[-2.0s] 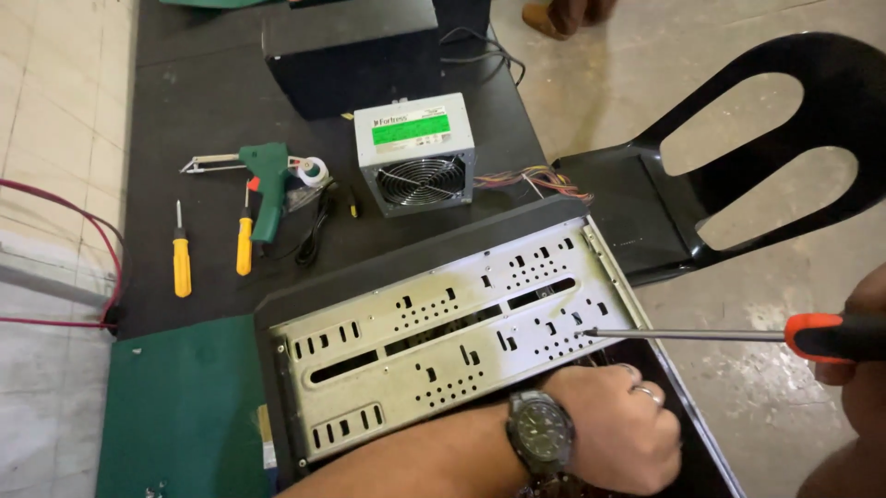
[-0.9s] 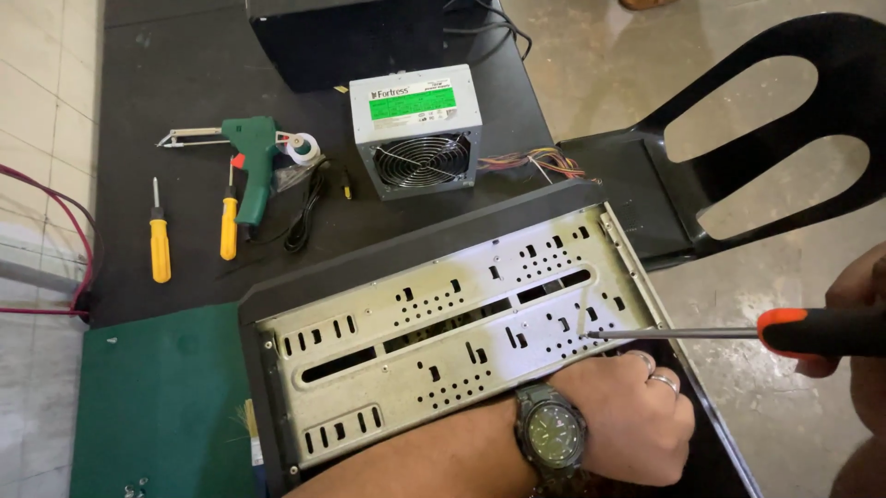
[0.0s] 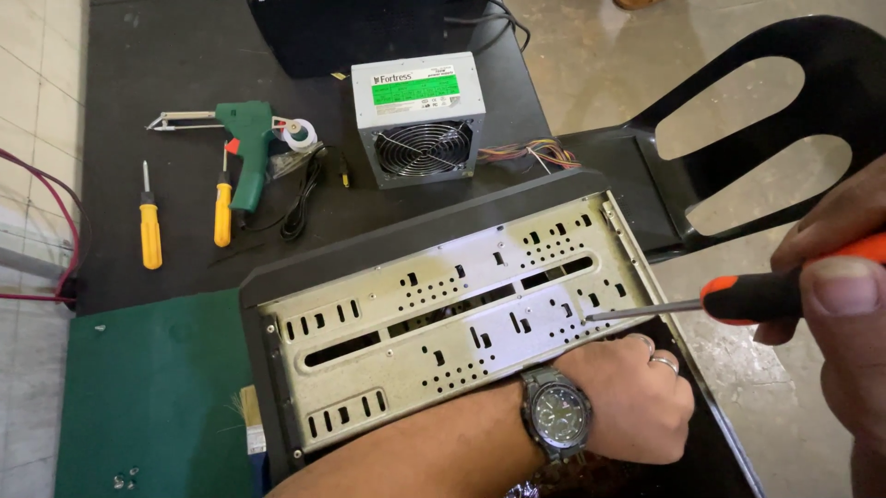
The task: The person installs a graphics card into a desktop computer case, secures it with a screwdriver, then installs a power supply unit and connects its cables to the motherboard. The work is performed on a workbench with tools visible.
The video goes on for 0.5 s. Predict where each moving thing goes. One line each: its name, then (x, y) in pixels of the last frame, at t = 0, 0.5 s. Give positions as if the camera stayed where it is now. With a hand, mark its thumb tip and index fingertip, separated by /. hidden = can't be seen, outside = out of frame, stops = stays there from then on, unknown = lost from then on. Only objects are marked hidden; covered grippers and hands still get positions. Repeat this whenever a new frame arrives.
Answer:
left hand: (660, 407)/(636, 419) (671, 424)/(644, 424)

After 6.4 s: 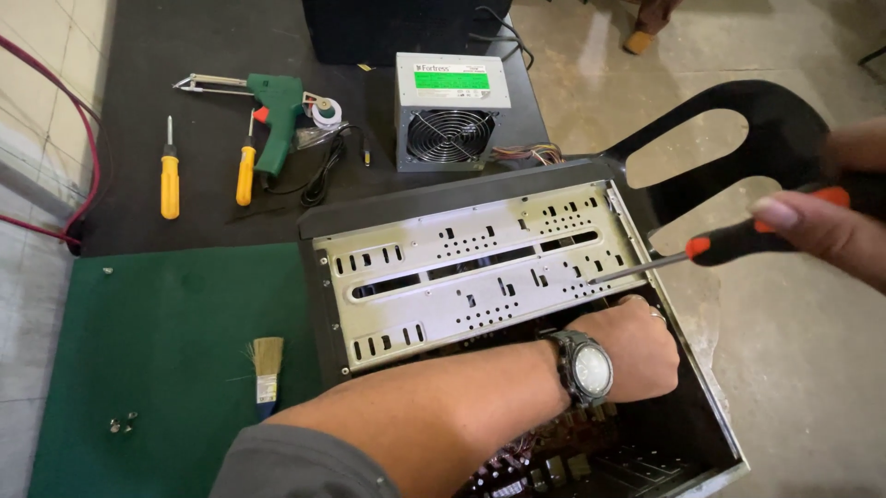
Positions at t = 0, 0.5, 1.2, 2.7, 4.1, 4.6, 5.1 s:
orange and black screwdriver: (727, 245) (774, 302) (830, 371) (215, 474) stops
grey power supply with green label: (448, 111) (448, 111) (448, 111) (448, 111) (448, 111) (465, 120) (542, 22)
multicolored power supply cable bundle: (529, 154) (529, 154) (529, 154) (529, 154) (529, 154) (529, 154) (592, 140)
left hand: (643, 360)/(623, 377) (638, 371)/(622, 376) outside/(823, 392) (113, 327)/(92, 313) (394, 151)/(377, 139) (470, 148)/(460, 71) (500, 72)/outside

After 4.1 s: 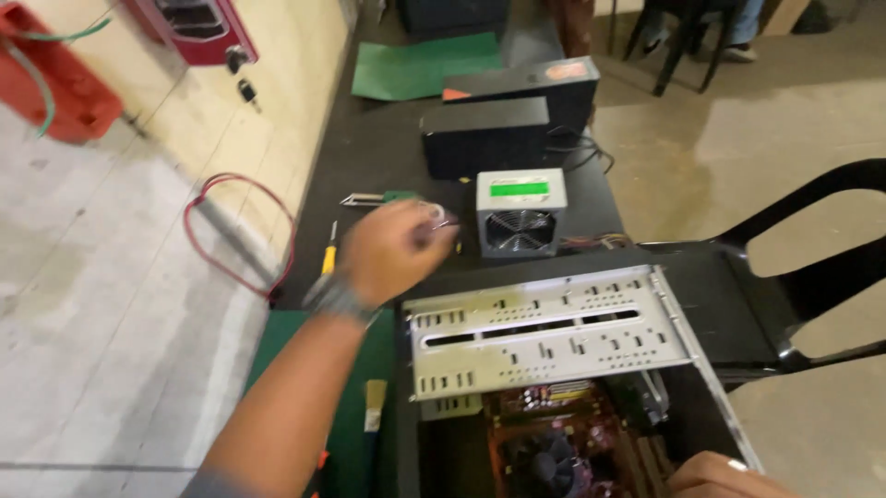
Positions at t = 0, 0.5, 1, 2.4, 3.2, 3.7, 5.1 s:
grey power supply with green label: (521, 210) (525, 211) (555, 146) (744, 236) (750, 387) outside outside
multicolored power supply cable bundle: (595, 242) (595, 242) (639, 223) (714, 278) (710, 277) (707, 276) (587, 406)
left hand: (446, 235)/(439, 228) (527, 232)/(523, 176) (528, 180)/(561, 106) (678, 241)/(788, 189) (694, 457)/(664, 268) outside/(469, 401) (514, 488)/(452, 423)

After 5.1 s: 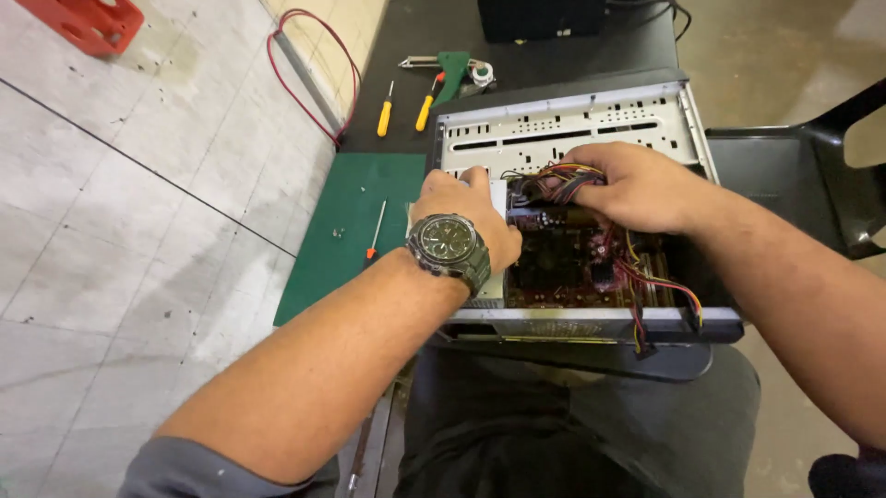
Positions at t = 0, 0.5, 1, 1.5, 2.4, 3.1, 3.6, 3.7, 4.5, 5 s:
grey power supply with green label: (485, 249) (493, 248) (484, 250) (473, 244) (428, 240) (422, 235) (421, 236) (418, 238) (426, 235) (435, 235)
multicolored power supply cable bundle: (595, 214) (588, 224) (572, 228) (574, 243) (564, 246) (571, 238) (551, 225) (547, 226) (524, 249) (520, 247)
left hand: (506, 226)/(464, 181) (491, 260)/(476, 228) (486, 253)/(462, 214) (511, 294)/(492, 212) (486, 270)/(485, 237) (486, 252)/(485, 234) (488, 255)/(488, 226) (488, 256)/(485, 227) (487, 254)/(484, 226) (490, 264)/(509, 219)
right hand: (575, 194)/(552, 188) (564, 209)/(550, 196) (563, 211)/(554, 198) (560, 223)/(554, 201) (557, 220)/(560, 215) (558, 227)/(557, 234) (534, 228)/(528, 239) (539, 237)/(516, 236) (510, 205)/(510, 206) (500, 190)/(489, 203)

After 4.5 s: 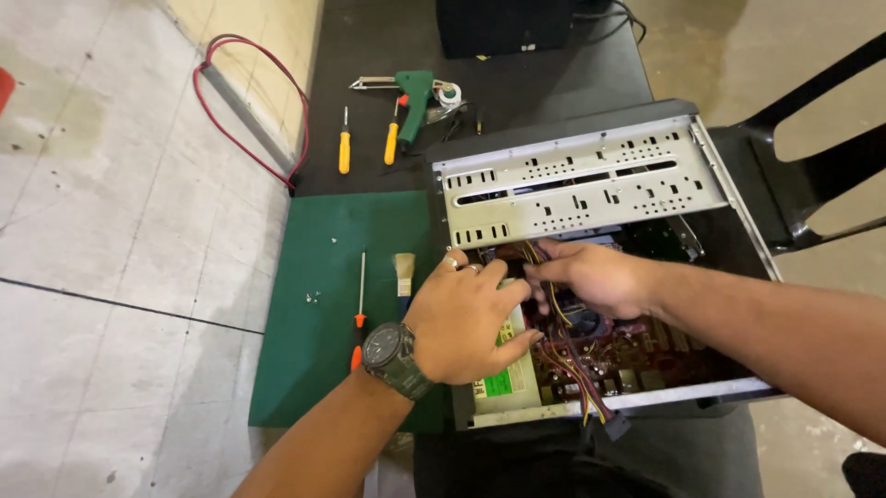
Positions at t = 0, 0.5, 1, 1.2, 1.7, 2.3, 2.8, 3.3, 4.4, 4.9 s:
grey power supply with green label: (504, 367) (518, 370) (526, 361) stops
multicolored power supply cable bundle: (556, 311) (564, 319) (533, 255) (529, 242) (530, 232) (584, 292) (576, 300) (558, 297) (554, 287) (503, 270)
left hand: (531, 335)/(517, 297) (535, 345)/(553, 293) (526, 243)/(534, 248) (510, 224)/(513, 237) (535, 213)/(531, 225) (569, 291)/(577, 267) (568, 344)/(579, 302) (568, 335)/(574, 325) (536, 274)/(558, 295) (424, 226)/(458, 276)
right hand: (536, 265)/(529, 261) (526, 251)/(510, 263) (542, 242)/(528, 263) (571, 264)/(560, 262) (546, 266)/(535, 256) (556, 271)/(543, 257) (556, 266)/(544, 258) (523, 259)/(521, 273) (575, 282)/(564, 275) (570, 296)/(572, 288)

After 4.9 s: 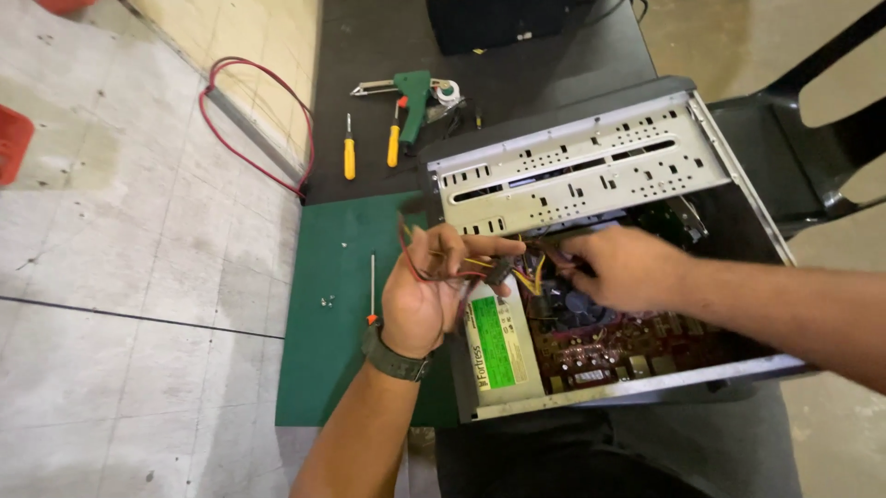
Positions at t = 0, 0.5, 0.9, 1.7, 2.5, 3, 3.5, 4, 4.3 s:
multicolored power supply cable bundle: (498, 266) (472, 273) (489, 283) (494, 277) (512, 278) (522, 286) (527, 293) (510, 287) (517, 287)
left hand: (412, 228)/(449, 275) (358, 240)/(424, 259) (416, 228)/(473, 285) (452, 235)/(486, 241) (498, 256)/(506, 274) (504, 264)/(506, 298) (521, 280)/(512, 314) (484, 259)/(497, 287) (498, 273)/(489, 295)
right hand: (571, 287)/(575, 279) (592, 269)/(602, 263) (574, 274)/(564, 292) (579, 268)/(561, 288) (523, 268)/(549, 267) (530, 275)/(533, 258) (533, 217)/(531, 234) (572, 204)/(547, 214) (564, 191)/(541, 196)

